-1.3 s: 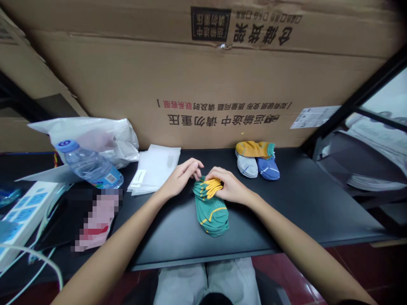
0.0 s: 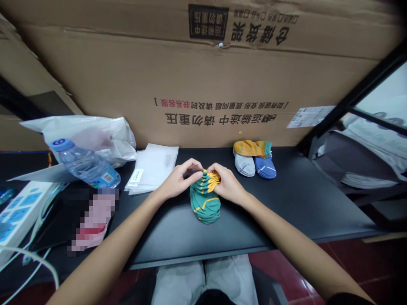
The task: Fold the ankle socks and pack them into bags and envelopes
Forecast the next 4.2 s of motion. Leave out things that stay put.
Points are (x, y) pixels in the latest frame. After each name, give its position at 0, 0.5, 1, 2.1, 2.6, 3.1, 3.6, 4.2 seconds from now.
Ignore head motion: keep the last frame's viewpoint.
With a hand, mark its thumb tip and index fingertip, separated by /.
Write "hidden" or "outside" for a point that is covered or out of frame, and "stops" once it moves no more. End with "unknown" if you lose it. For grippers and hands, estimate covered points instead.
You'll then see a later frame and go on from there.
stack of green ankle socks with yellow trim: (205, 197) (204, 198) (206, 195) (215, 178) (213, 179) (213, 191) stops
frosted plastic zip bag: (155, 167) (155, 167) (155, 167) (156, 166) (164, 164) (184, 164) (184, 162) (191, 163)
left hand: (204, 177)/(202, 171) (201, 168)/(198, 166) (201, 166)/(202, 163) (174, 163)/(172, 157) (178, 160)/(179, 163) (193, 172)/(196, 172) (192, 174)/(196, 173) (198, 172)/(199, 169)
right hand: (209, 184)/(209, 176) (207, 175)/(208, 168) (209, 172)/(211, 169) (223, 160)/(219, 157) (220, 158)/(217, 156) (207, 172)/(210, 165) stops

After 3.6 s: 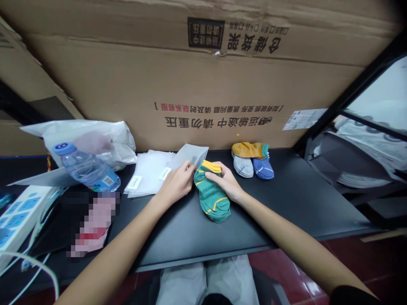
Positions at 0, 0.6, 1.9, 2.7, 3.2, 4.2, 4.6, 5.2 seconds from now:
stack of green ankle socks with yellow trim: (212, 193) (212, 192) (215, 201) (209, 186) (207, 178) (206, 170) (208, 173) (205, 171)
frosted plastic zip bag: (184, 164) (192, 165) (192, 172) (187, 170) (190, 168) (191, 166) (196, 167) (198, 173)
left hand: (192, 176)/(196, 175) (198, 174)/(199, 171) (203, 179)/(205, 180) (197, 173)/(199, 173) (200, 181)/(206, 177) (197, 181)/(202, 166) (204, 188)/(213, 165) (213, 187)/(221, 178)
right hand: (206, 175)/(208, 168) (207, 173)/(209, 167) (208, 172)/(215, 170) (209, 185)/(210, 166) (208, 172)/(207, 168) (209, 171)/(210, 161) (207, 173)/(207, 165) (208, 181)/(205, 168)

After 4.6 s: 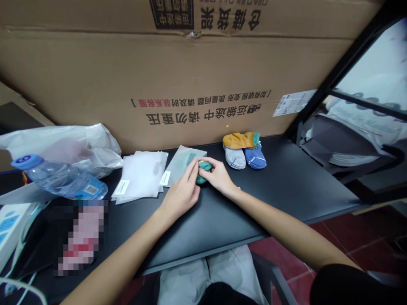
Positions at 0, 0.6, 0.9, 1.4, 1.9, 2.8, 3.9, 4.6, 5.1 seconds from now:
stack of green ankle socks with yellow trim: (198, 169) (195, 169) (189, 178) (187, 199) (185, 207) (193, 188) (183, 172) (195, 160) (198, 158)
frosted plastic zip bag: (182, 166) (185, 172) (187, 184) (186, 205) (187, 204) (192, 187) (183, 171) (195, 162) (197, 160)
left hand: (195, 186)/(202, 161) (202, 185)/(211, 174) (173, 161)/(176, 158) (183, 171)/(172, 182) (186, 169)/(177, 182) (179, 158)/(181, 158) (181, 159)/(183, 159) (190, 175)/(194, 173) (189, 175)/(196, 173)
right hand: (197, 171)/(196, 162) (199, 178)/(194, 165) (193, 177)/(192, 176) (194, 197)/(188, 193) (190, 210)/(190, 204) (194, 175)/(191, 171) (195, 174)/(201, 153) (203, 162)/(205, 156) (195, 179)/(191, 175)

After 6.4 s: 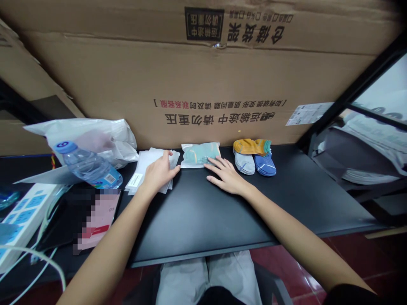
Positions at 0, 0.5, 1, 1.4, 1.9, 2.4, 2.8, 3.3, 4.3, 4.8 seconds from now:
frosted plastic zip bag: (151, 169) (154, 171) (154, 172) (166, 174) (193, 197) (199, 211) (191, 194) (175, 183) (174, 174) (174, 174)
left hand: (179, 166)/(173, 157) (175, 167)/(172, 159) (172, 166)/(174, 160) (185, 162)/(188, 156) (201, 170)/(203, 168) (204, 173)/(204, 179) (188, 157)/(188, 162) (174, 154)/(174, 147) (202, 183)/(196, 189) (202, 183)/(197, 190)
right hand: (209, 177)/(204, 166) (211, 173)/(205, 164) (212, 174)/(208, 168) (211, 171)/(207, 171) (205, 175)/(206, 183) (207, 172)/(210, 181) (205, 178)/(210, 186) (203, 187)/(209, 193) (245, 152)/(250, 147) (243, 149)/(249, 142)

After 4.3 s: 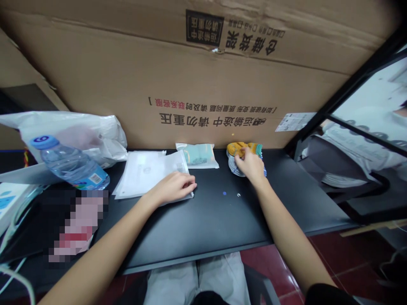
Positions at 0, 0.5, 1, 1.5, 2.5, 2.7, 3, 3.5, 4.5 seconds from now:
stack of mustard ankle socks with teal cuffs: (243, 150) (244, 148) (205, 186) (202, 192) (203, 194) (203, 195) (201, 195) (203, 193) (205, 195)
left hand: (195, 184)/(189, 190) (196, 185)/(190, 192) (189, 182)/(180, 189) (191, 176)/(184, 178) (192, 178)/(190, 180) (191, 175)/(189, 179) (192, 175)/(192, 174) (195, 174)/(196, 176) (199, 176)/(196, 181)
right hand: (238, 155)/(242, 150) (236, 152)/(242, 145) (210, 173)/(207, 180) (207, 173)/(209, 178) (205, 182)/(199, 182) (205, 182)/(199, 181) (204, 182)/(198, 182) (204, 182)/(197, 171) (205, 182)/(198, 172)

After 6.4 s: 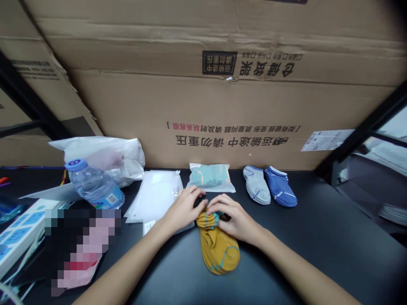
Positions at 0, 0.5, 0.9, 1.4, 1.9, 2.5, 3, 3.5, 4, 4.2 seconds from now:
frosted plastic zip bag: (172, 208) (172, 208) (172, 208) (169, 215) (185, 204) (194, 211) (196, 209) (199, 216) (201, 215) (204, 216)
stack of mustard ankle socks with teal cuffs: (218, 243) (217, 240) (213, 235) (222, 208) (230, 214) (228, 219) (229, 229) (230, 230) (227, 228) (227, 227)
left hand: (205, 201)/(206, 199) (214, 202)/(215, 199) (216, 208)/(216, 192) (186, 191)/(181, 190) (197, 197)/(201, 196) (205, 196)/(206, 196) (211, 202)/(212, 202) (213, 204)/(217, 204) (214, 204)/(217, 203) (219, 209)/(221, 208)
right hand: (217, 218)/(207, 216) (218, 217)/(213, 206) (211, 214)/(213, 193) (226, 189)/(223, 182) (226, 185)/(221, 186) (217, 194)/(219, 190) (212, 204)/(210, 199) (213, 204)/(213, 199) (214, 203)/(220, 195) (215, 200)/(225, 194)

